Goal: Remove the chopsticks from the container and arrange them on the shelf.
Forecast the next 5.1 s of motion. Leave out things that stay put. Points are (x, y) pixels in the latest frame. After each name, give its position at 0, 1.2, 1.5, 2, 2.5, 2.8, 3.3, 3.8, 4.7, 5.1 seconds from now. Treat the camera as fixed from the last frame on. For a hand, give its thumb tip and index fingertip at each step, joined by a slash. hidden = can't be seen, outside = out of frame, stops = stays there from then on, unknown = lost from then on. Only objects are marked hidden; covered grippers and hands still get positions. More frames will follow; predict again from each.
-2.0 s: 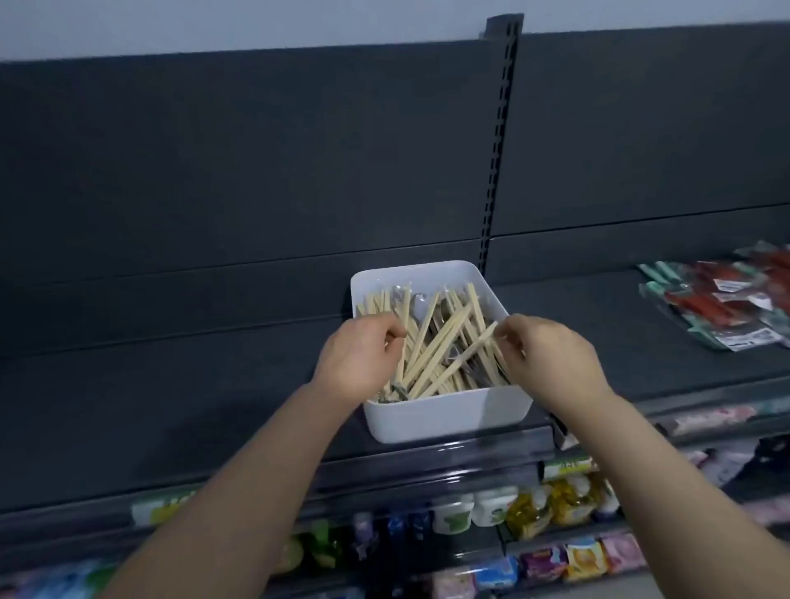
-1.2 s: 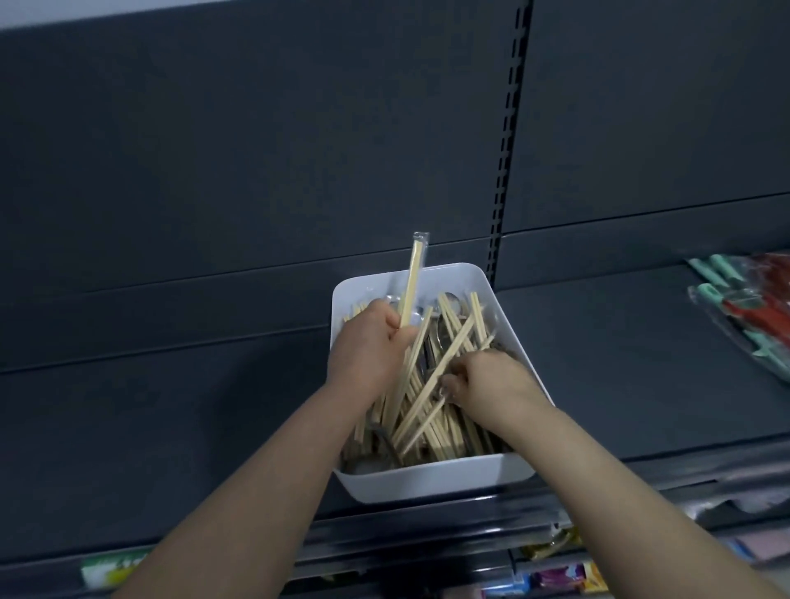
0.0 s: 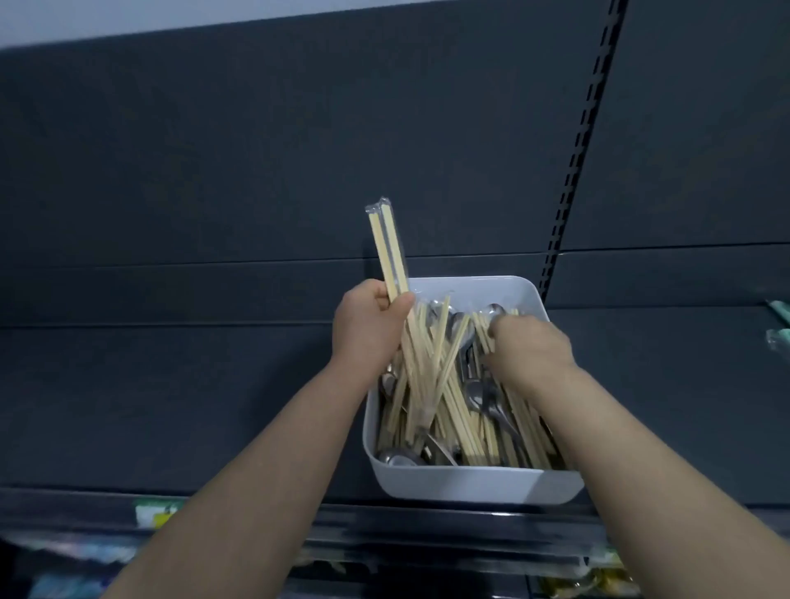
two wrapped chopstick pairs: (402, 309) (210, 400) (197, 407) stops
wrapped chopstick pair: (512, 389) (273, 396) (234, 401) stops
wrapped chopstick pair: hidden hidden hidden hidden (436, 378) (436, 378) (436, 388) (436, 330) (200, 410) (206, 408)
small bunch of wrapped chopsticks: hidden hidden hidden hidden hidden (532, 385) (524, 388) (505, 307) (249, 407) (251, 403)
left hand: (409, 292)/(399, 312) (221, 374)/(209, 389) (199, 391)/(186, 386) (293, 339)/(302, 334) (416, 361)/(423, 372) (419, 361)/(421, 365) (433, 380)/(430, 382) (441, 340)/(436, 345) (199, 393)/(202, 379) (266, 345)/(279, 341)
right hand: (501, 348)/(498, 331) (261, 371)/(273, 348) (245, 400)/(244, 390) (341, 368)/(334, 364) (528, 376)/(513, 379) (524, 376)/(519, 365) (510, 385)/(512, 367) (512, 321)/(505, 306) (244, 395)/(252, 403) (336, 375)/(326, 367)

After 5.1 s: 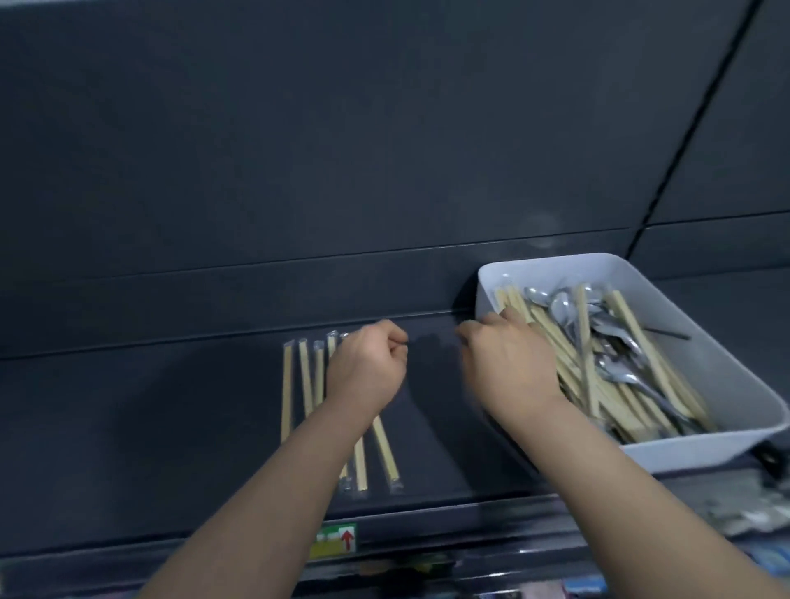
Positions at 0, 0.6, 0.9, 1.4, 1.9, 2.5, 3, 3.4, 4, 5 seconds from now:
small bunch of wrapped chopsticks: hidden hidden (558, 351) (558, 349) (546, 324) (400, 351) (324, 414) stops
bunch of wrapped chopsticks: hidden (593, 359) (592, 352) (637, 343) (596, 373) (445, 328) (369, 405) stops
two metal spoons: hidden hidden hidden hidden hidden hidden hidden hidden (636, 387) (652, 335)
left hand: (396, 342)/(404, 336) (557, 322)/(556, 316) (550, 323)/(545, 319) (543, 335)/(551, 334) (541, 311)/(539, 317) (392, 326)/(397, 332) (321, 392)/(317, 362) (354, 353)/(371, 345) (577, 333)/(581, 330) (570, 358)/(568, 361)
right hand: (483, 366)/(473, 358) (613, 324)/(589, 325) (583, 340)/(595, 324) (633, 325)/(618, 311) (585, 354)/(576, 332) (447, 311)/(442, 318) (371, 384)/(373, 374) (416, 350)/(406, 343) (671, 367)/(651, 365) (663, 336)/(641, 327)

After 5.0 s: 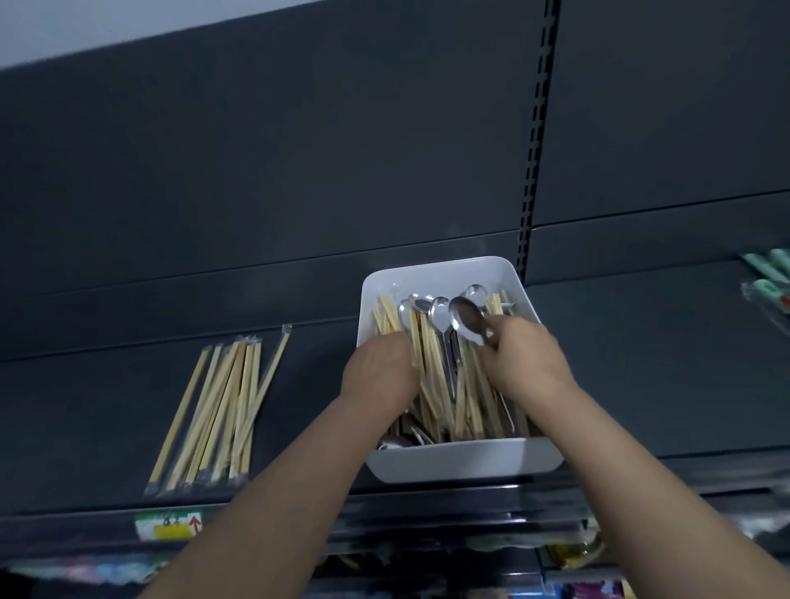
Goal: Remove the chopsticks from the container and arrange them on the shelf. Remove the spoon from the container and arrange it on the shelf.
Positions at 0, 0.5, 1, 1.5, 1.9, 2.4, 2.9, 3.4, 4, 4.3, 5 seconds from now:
metal spoon: (444, 331) (446, 322) (438, 335) (447, 341) (444, 343) (436, 330) (257, 330) outside outside outside outside
two metal spoons: (481, 340) (515, 330) (486, 352) (494, 348) (486, 372) (481, 336) (288, 329) outside outside outside outside
left hand: (405, 362)/(400, 365) (444, 341)/(442, 340) (434, 343)/(435, 345) (435, 356)/(431, 356) (434, 344)/(425, 358) (427, 339)/(411, 360) (258, 327)/(255, 357) outside outside outside outside
right hand: (492, 340)/(480, 331) (529, 329)/(520, 323) (504, 348)/(498, 340) (516, 354)/(502, 349) (501, 379)/(495, 372) (491, 351)/(495, 352) (304, 344)/(312, 348) outside outside outside outside

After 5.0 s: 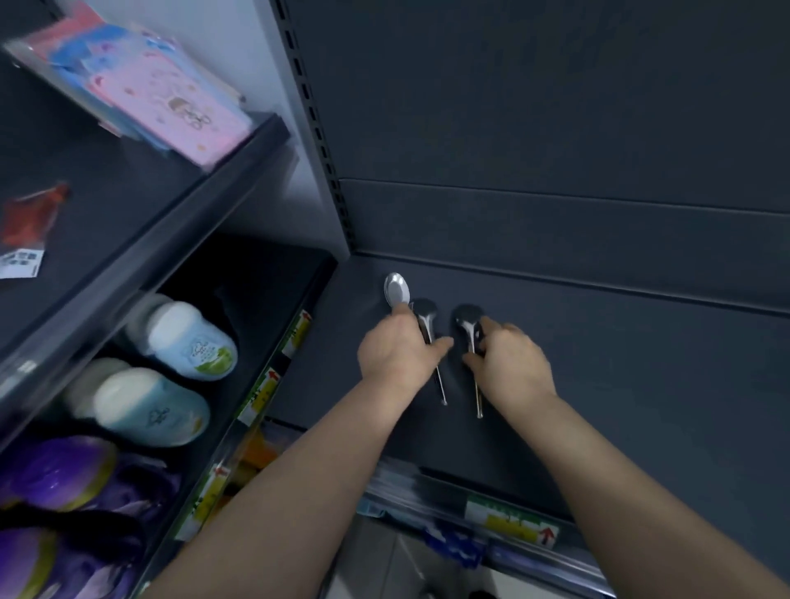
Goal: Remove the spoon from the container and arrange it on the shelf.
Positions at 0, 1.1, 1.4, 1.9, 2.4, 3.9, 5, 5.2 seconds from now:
metal spoon: (400, 315) (418, 318) (406, 323) stops
two metal spoons: (452, 343) (464, 340) stops
left hand: (445, 335)/(408, 320) (420, 327)/(418, 309) (473, 333)/(474, 325) outside outside outside outside outside
right hand: (468, 353)/(480, 337) (490, 353)/(468, 330) (533, 375)/(528, 357) outside unknown

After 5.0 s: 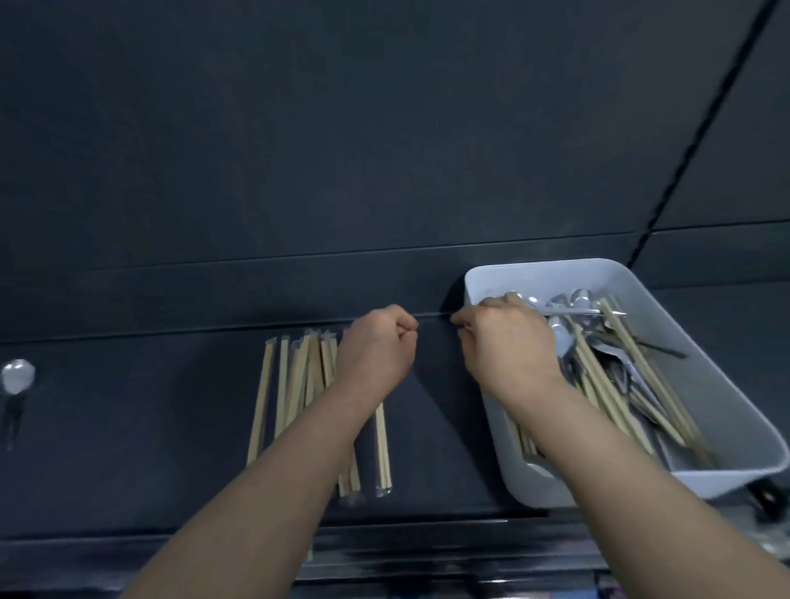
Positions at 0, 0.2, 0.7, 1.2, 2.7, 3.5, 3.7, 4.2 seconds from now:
metal spoon: hidden hidden hidden (561, 351) outside (1, 407) stops
metal spoon: hidden hidden (582, 357) (649, 366) (69, 449) (45, 394) stops
left hand: (406, 327)/(415, 325) (492, 319)/(499, 315) (529, 327)/(535, 325) (562, 382)/(561, 368) outside outside outside/(11, 439) (234, 437)/(255, 435)
right hand: (469, 325)/(452, 319) (560, 365)/(551, 363) (611, 379)/(607, 387) (681, 386)/(704, 396) (59, 466)/(64, 481) (39, 399)/(48, 397) (91, 425)/(93, 419) (346, 464)/(337, 481)

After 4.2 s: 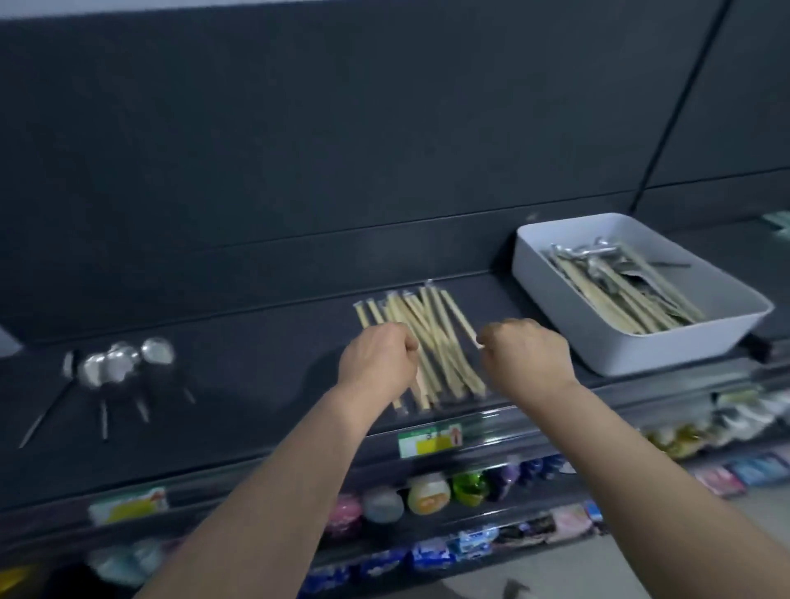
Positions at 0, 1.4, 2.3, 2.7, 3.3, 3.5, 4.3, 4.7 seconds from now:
wrapped chopstick pair: hidden (651, 289) (469, 329) (472, 333) hidden hidden hidden hidden
wrapped chopstick pair: hidden (690, 273) (516, 306) (502, 324) (502, 324) (502, 324) hidden hidden
wrapped chopstick pair: hidden hidden hidden hidden hidden (596, 291) (614, 290) (612, 249)
bunch of wrapped chopsticks: hidden hidden hidden hidden (642, 295) (647, 295) (677, 283) (660, 253)
left hand: (407, 344)/(417, 344) (656, 289)/(628, 285) (467, 314)/(451, 308) (506, 285)/(508, 286) (587, 280)/(590, 282) (593, 281)/(595, 286) (615, 295)/(606, 292) (617, 266)/(621, 269)
right hand: (499, 348)/(501, 356) (693, 276)/(681, 276) (518, 304)/(509, 309) (555, 275)/(540, 276) (672, 288)/(651, 294) (645, 302)/(655, 300) (685, 285)/(669, 279) (667, 267)/(648, 259)

